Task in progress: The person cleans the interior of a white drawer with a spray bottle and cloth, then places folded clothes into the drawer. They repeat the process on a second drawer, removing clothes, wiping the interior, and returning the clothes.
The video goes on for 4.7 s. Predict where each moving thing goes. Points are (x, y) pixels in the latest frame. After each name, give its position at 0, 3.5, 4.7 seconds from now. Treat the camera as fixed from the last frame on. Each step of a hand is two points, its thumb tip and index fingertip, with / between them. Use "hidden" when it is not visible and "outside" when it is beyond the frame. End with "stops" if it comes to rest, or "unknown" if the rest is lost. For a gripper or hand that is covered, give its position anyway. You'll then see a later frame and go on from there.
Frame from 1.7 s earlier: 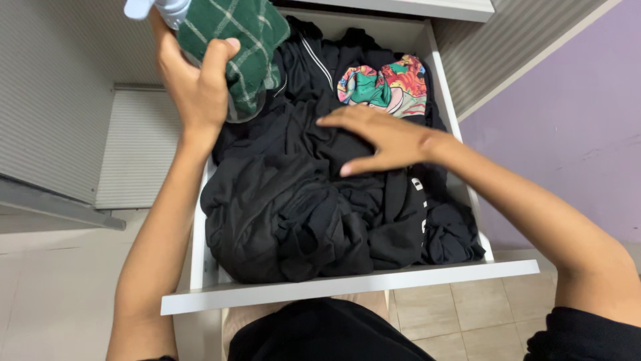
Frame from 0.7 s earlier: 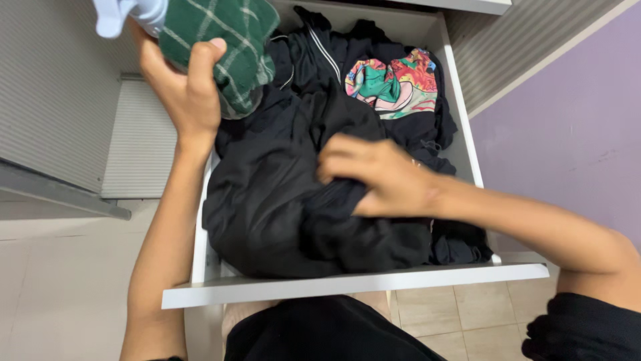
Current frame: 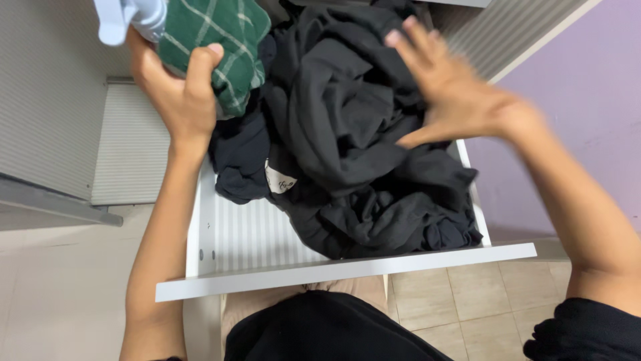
clear spray bottle with light blue trigger: (160, 30) (181, 48) (169, 51)
green plaid cloth: (218, 48) (233, 51) (227, 55)
black garment with white label: (351, 211) (351, 211) (368, 58)
left hand: (210, 52)/(167, 17) (232, 78)/(195, 38) (224, 79)/(185, 38)
right hand: (408, 142)/(401, 44) (326, 130)/(291, 47) (392, 196)/(327, 126)

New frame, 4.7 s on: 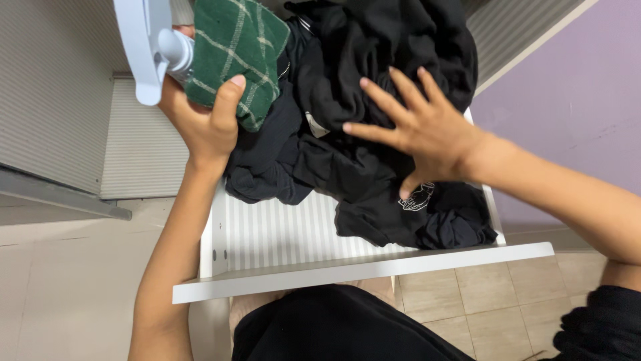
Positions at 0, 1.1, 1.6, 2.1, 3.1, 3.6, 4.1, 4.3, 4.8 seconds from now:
clear spray bottle with light blue trigger: (180, 56) (180, 64) (185, 59) (187, 56) (183, 54) (195, 51) (189, 55) (185, 58) (180, 60)
green plaid cloth: (238, 58) (236, 57) (234, 39) (237, 43) (235, 34) (241, 31) (240, 38) (237, 41) (237, 60)
black long-sleeved garment with white print: (386, 201) hidden hidden (309, 104) hidden hidden hidden hidden hidden
black shirt with colorful print: (377, 68) (377, 68) (377, 68) (377, 68) (377, 68) (377, 68) (377, 68) (377, 68) (386, 79)
left hand: (236, 83)/(196, 42) (236, 88)/(196, 44) (237, 81)/(193, 29) (241, 81)/(197, 32) (238, 77)/(195, 30) (243, 72)/(201, 21) (242, 78)/(200, 31) (240, 82)/(198, 36) (238, 87)/(201, 39)

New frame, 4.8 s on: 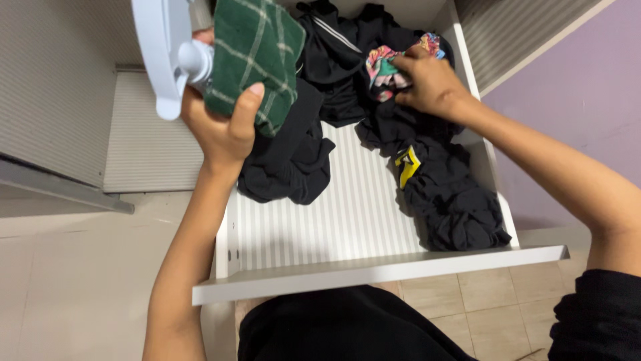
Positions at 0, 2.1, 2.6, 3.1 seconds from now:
clear spray bottle with light blue trigger: (198, 63) (213, 58) (216, 60) (211, 67)
green plaid cloth: (255, 62) (260, 43) (260, 38) (262, 51)
left hand: (256, 90)/(219, 41) (262, 83)/(220, 34) (263, 82)/(217, 25) (261, 90)/(219, 41)

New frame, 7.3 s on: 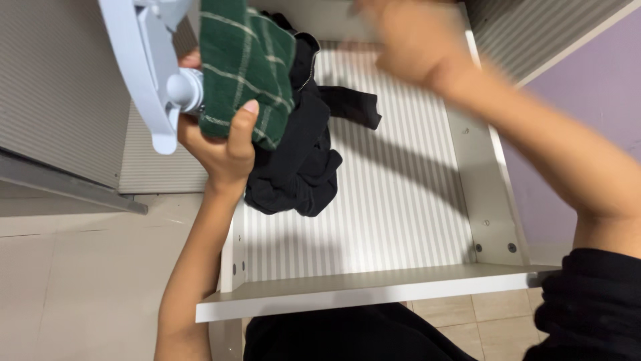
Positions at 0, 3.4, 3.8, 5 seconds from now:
clear spray bottle with light blue trigger: (186, 90) (192, 100) (192, 99) (223, 104)
green plaid cloth: (245, 72) (250, 81) (249, 80) (274, 97)
black garment with white stripes: (309, 68) (309, 68) (303, 97) hidden
left hand: (248, 108)/(200, 64) (257, 117)/(202, 72) (254, 116)/(198, 70) (272, 133)/(239, 86)
right hand: (324, 122)/(320, 24) (300, 99)/(298, 20) (276, 99)/(274, 52) unknown

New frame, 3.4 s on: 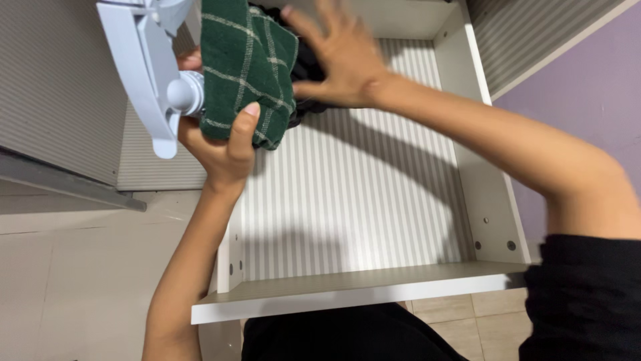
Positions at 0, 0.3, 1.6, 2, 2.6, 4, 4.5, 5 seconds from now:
clear spray bottle with light blue trigger: (187, 94) (187, 94) (218, 96) (237, 85) (237, 78) (252, 81) (254, 83) (253, 76)
green plaid cloth: (246, 74) (248, 71) (280, 106) (297, 103) (292, 103) (299, 116) (297, 118) (293, 116)
black garment with white stripes: (306, 75) (300, 93) hidden hidden (434, 79) hidden hidden hidden
left hand: (253, 112)/(197, 65) (251, 110)/(194, 64) (269, 127)/(235, 80) (280, 120)/(256, 80) (278, 115)/(257, 77) (286, 120)/(258, 74) (284, 124)/(259, 78) (286, 118)/(258, 66)
right hand: (298, 95)/(295, 15) (273, 96)/(271, 48) unknown

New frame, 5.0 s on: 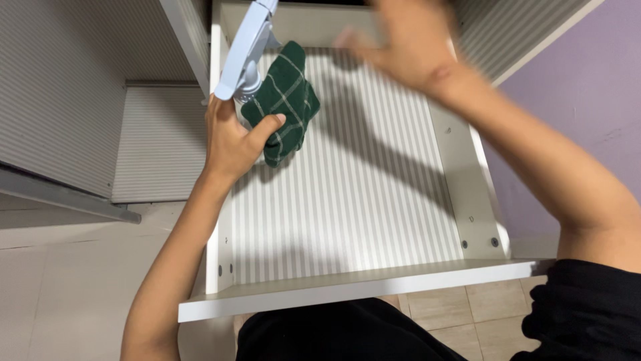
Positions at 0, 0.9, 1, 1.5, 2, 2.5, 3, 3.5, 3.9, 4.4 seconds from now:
clear spray bottle with light blue trigger: (248, 82) (323, 125) (332, 123) (396, 142) (424, 150) (419, 145) (277, 188) (261, 184) stops
green plaid cloth: (283, 102) (348, 185) (348, 185) (348, 185) (348, 185) (348, 185) (348, 185) (326, 164) (332, 165) (313, 88)
left hand: (279, 120)/(253, 73) (338, 95)/(325, 82) (348, 92)/(329, 65) (249, 32)/(259, 43) (243, 41)/(246, 44) (242, 42)/(248, 44) (239, 41)/(246, 44) (244, 46)/(252, 51) (244, 49)/(251, 52) (278, 50)/(276, 46)
right hand: (347, 42)/(365, 4) (330, 68)/(326, 28) (338, 58)/(327, 33) (363, 99)/(353, 85) (382, 98)/(384, 110) (383, 93)/(377, 91) (253, 198)/(256, 130) (321, 200)/(301, 157) (328, 193)/(306, 160) (308, 97)/(304, 62)

